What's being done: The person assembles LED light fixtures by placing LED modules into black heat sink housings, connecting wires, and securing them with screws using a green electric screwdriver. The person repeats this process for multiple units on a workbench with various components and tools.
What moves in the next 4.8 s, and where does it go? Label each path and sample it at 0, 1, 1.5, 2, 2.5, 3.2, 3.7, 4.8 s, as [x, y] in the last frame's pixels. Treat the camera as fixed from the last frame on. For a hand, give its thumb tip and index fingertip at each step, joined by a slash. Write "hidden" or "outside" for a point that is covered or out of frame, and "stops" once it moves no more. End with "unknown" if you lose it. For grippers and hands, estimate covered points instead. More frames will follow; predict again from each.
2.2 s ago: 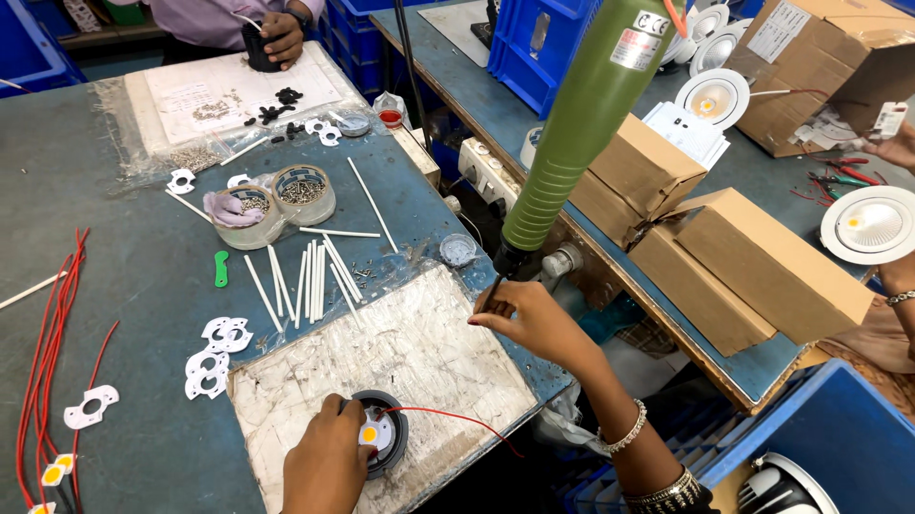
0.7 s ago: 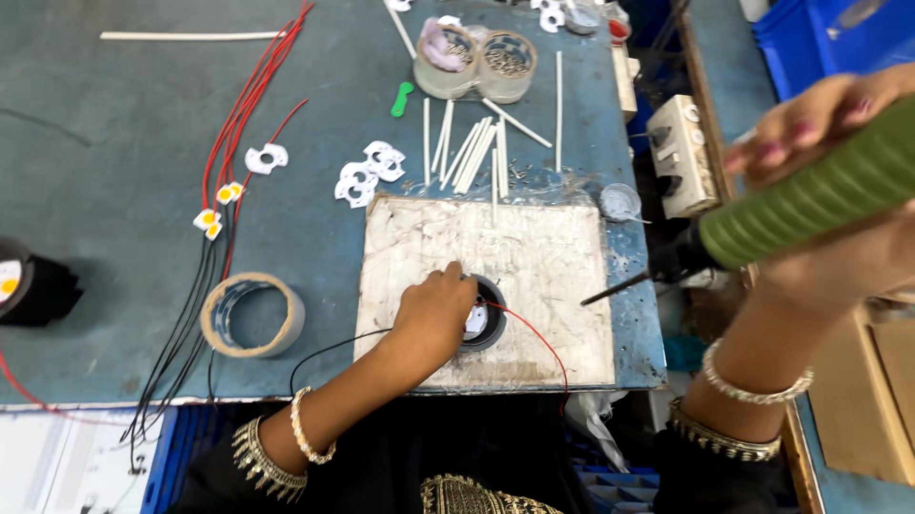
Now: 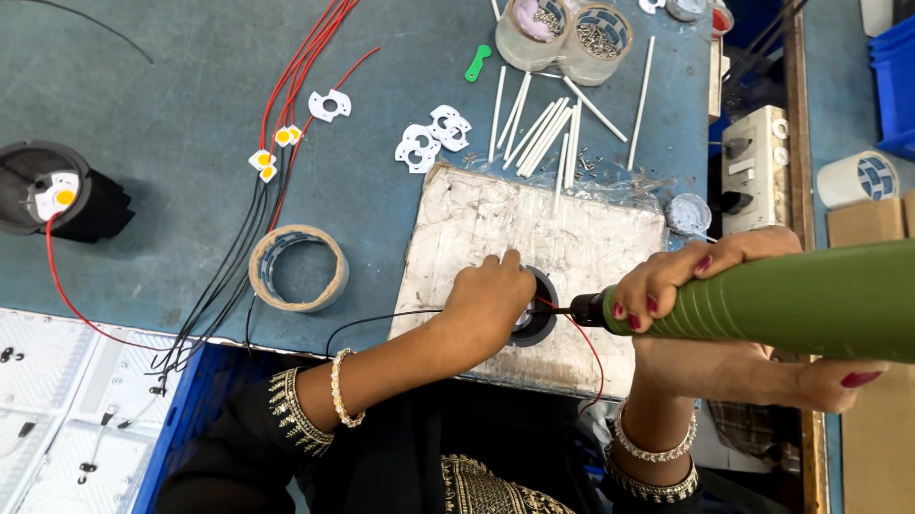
green electric screwdriver: [772, 303] [744, 304] [732, 288] [749, 279] [823, 380] [854, 360] [851, 365] [853, 336]
black heat sink housing with LED: [529, 308] [532, 308] [532, 308] [532, 306] [509, 312] stops
left hand: [503, 310]/[510, 296] [506, 314]/[512, 299] [510, 308]/[513, 295] [506, 310]/[514, 295] [496, 220]/[496, 210] [506, 246]/[497, 222] [493, 270]/[490, 251] [493, 293]/[502, 271]
right hand: [884, 404]/[711, 289] [853, 418]/[688, 303] [800, 392]/[664, 267] [858, 378]/[700, 271] outside/[804, 353] outside/[837, 335] outside/[869, 345] outside/[843, 317]

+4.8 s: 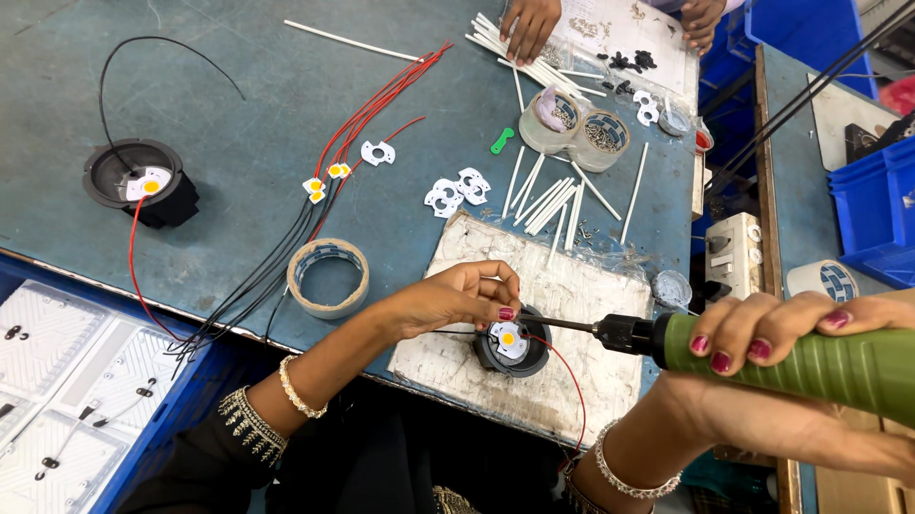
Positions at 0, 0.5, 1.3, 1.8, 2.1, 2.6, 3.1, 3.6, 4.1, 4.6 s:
green electric screwdriver: [801, 360] [774, 361] [763, 362] [759, 356] [750, 342] [732, 319] [699, 300] [673, 292] [670, 283] [667, 302]
left hand: [505, 315]/[513, 299] [506, 318]/[511, 315] [507, 330]/[516, 322] [509, 334]/[517, 320] [507, 324]/[514, 314] [510, 333]/[510, 332] [488, 412]/[470, 344] [520, 383]/[509, 297] [519, 370]/[510, 299] [519, 374]/[513, 300]
right hand: outside/[792, 345] [880, 460]/[767, 342] [848, 438]/[753, 341] [841, 428]/[746, 334] [837, 413]/[727, 323] [791, 388]/[668, 310] [757, 358]/[642, 292] [724, 353]/[627, 289] [712, 340]/[621, 283] [560, 280]/[579, 279]

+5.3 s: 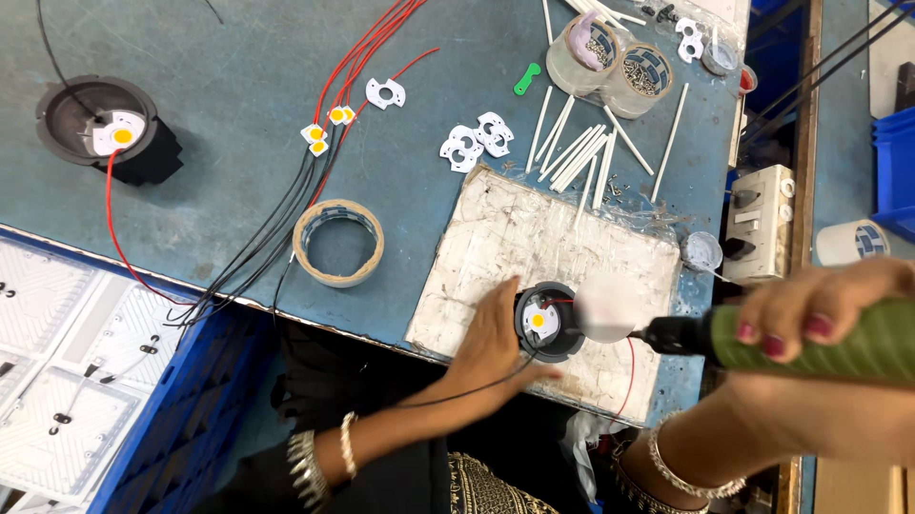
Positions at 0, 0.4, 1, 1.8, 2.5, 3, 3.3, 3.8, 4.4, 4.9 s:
green electric screwdriver: [815, 343] [827, 376] [816, 375] [779, 384] [749, 382] [738, 374] [738, 370] [733, 379] [736, 382] [731, 396]
black heat sink housing with LED: [546, 321] [554, 325] [555, 334] [529, 345] stops
left hand: [559, 383]/[516, 284] [488, 361]/[515, 272] [534, 387]/[559, 296] [507, 388]/[530, 339] [514, 402]/[517, 350] [514, 386]/[521, 340] stops
right hand: outside/[851, 317] outside/[878, 370] outside/[862, 358] [894, 446]/[788, 343] [882, 507]/[727, 342] [823, 468]/[675, 348] [816, 470]/[695, 320] [859, 491]/[712, 327] [853, 473]/[704, 343] [792, 483]/[684, 359]

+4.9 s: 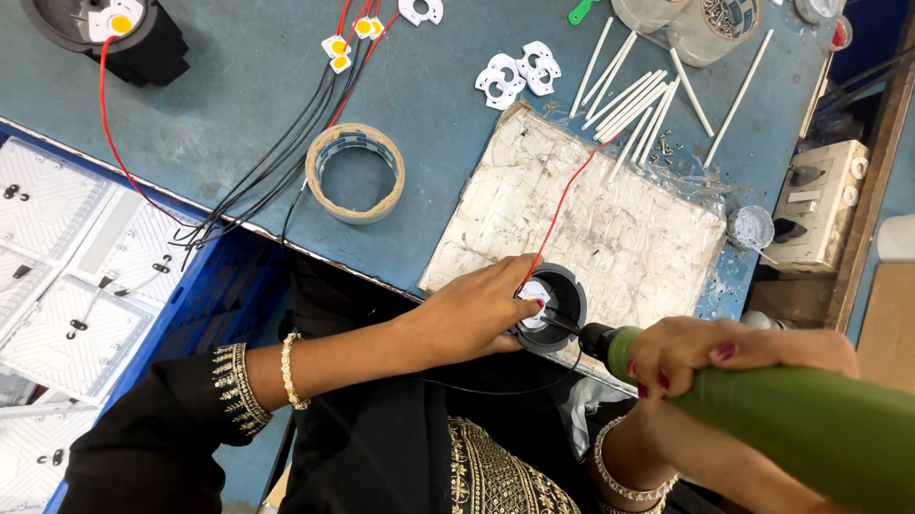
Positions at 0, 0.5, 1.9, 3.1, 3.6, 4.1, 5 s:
green electric screwdriver: [772, 405] [773, 408] [793, 322] outside stops
black heat sink housing with LED: [548, 308] [552, 308] [543, 307] [544, 328] [544, 332] [557, 286] [551, 280]
red LED wire: [560, 204] [560, 204] [560, 204] [560, 204] [735, 363] [593, 340] [573, 290]
left hand: [521, 346]/[534, 308] [521, 346]/[540, 303] [532, 348]/[541, 261] [528, 361]/[555, 279] [499, 349]/[565, 288] [534, 281]/[554, 237] [538, 310]/[546, 230]
right hand: outside/[724, 356] [847, 485]/[736, 355] [876, 443]/[745, 283] unknown

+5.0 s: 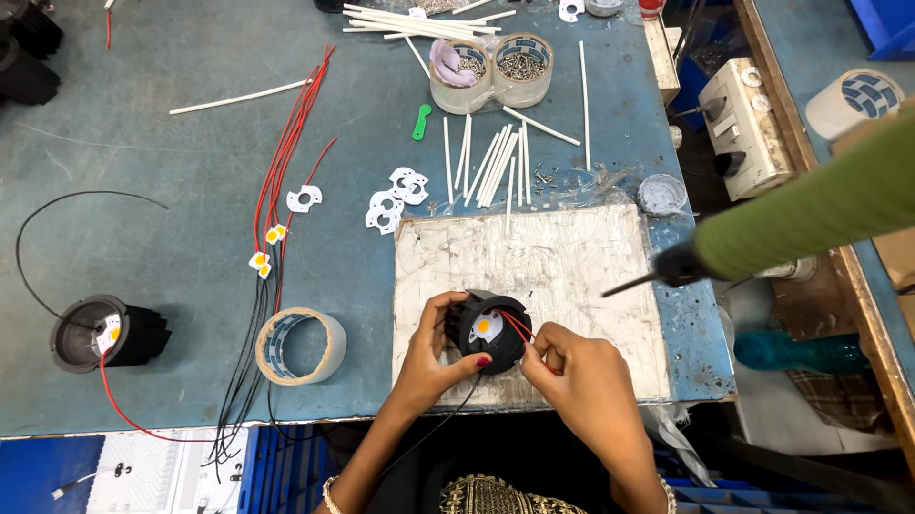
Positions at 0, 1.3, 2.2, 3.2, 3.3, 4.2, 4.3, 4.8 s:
black heat sink housing with LED: [489, 331] [464, 348] [473, 403] [449, 379] [445, 373] [418, 348] stops
red LED wire: [518, 327] [518, 357] [343, 312] [338, 269] stops
black LED wire: [436, 425] [436, 425] [436, 425] [436, 425] [436, 425] [473, 427] [519, 331] [466, 395]
left hand: [488, 362]/[465, 297] [423, 307]/[433, 287] [263, 234]/[239, 213] [410, 405]/[391, 336] [418, 403]/[401, 337] [392, 369]/[379, 318] stops
right hand: [525, 352]/[540, 358] [546, 335]/[532, 304] [499, 392]/[457, 346] [471, 365]/[440, 332] [464, 363]/[435, 328] [482, 363]/[474, 358] [539, 324]/[526, 319] [483, 396]/[506, 437]

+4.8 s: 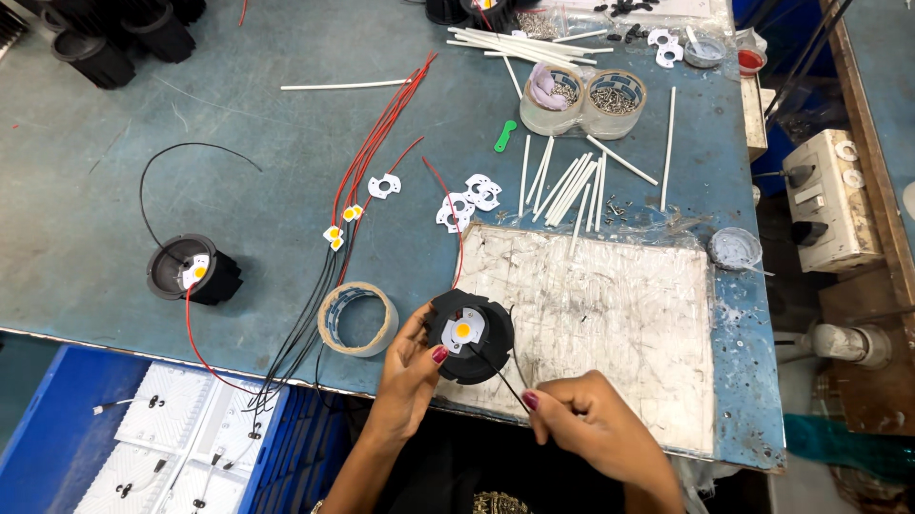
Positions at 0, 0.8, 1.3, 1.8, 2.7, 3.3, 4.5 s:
black heat sink housing with LED: [470, 336] [470, 338] [491, 352] [503, 382] [491, 382] [470, 369] [471, 369]
black LED wire: [518, 393] [482, 366] [489, 291] [529, 459] [522, 295] [507, 322] [603, 303]
left hand: [445, 351]/[442, 302] [446, 357]/[443, 301] [488, 405]/[463, 311] [473, 428]/[478, 328] [447, 388]/[482, 326] [444, 375]/[475, 311] [464, 376]/[465, 316]
right hand: [533, 398]/[549, 443] [501, 393]/[523, 441] [499, 367]/[502, 380] [544, 329]/[517, 338] [555, 310]/[525, 300] [537, 319]/[518, 312] [521, 320]/[511, 323]

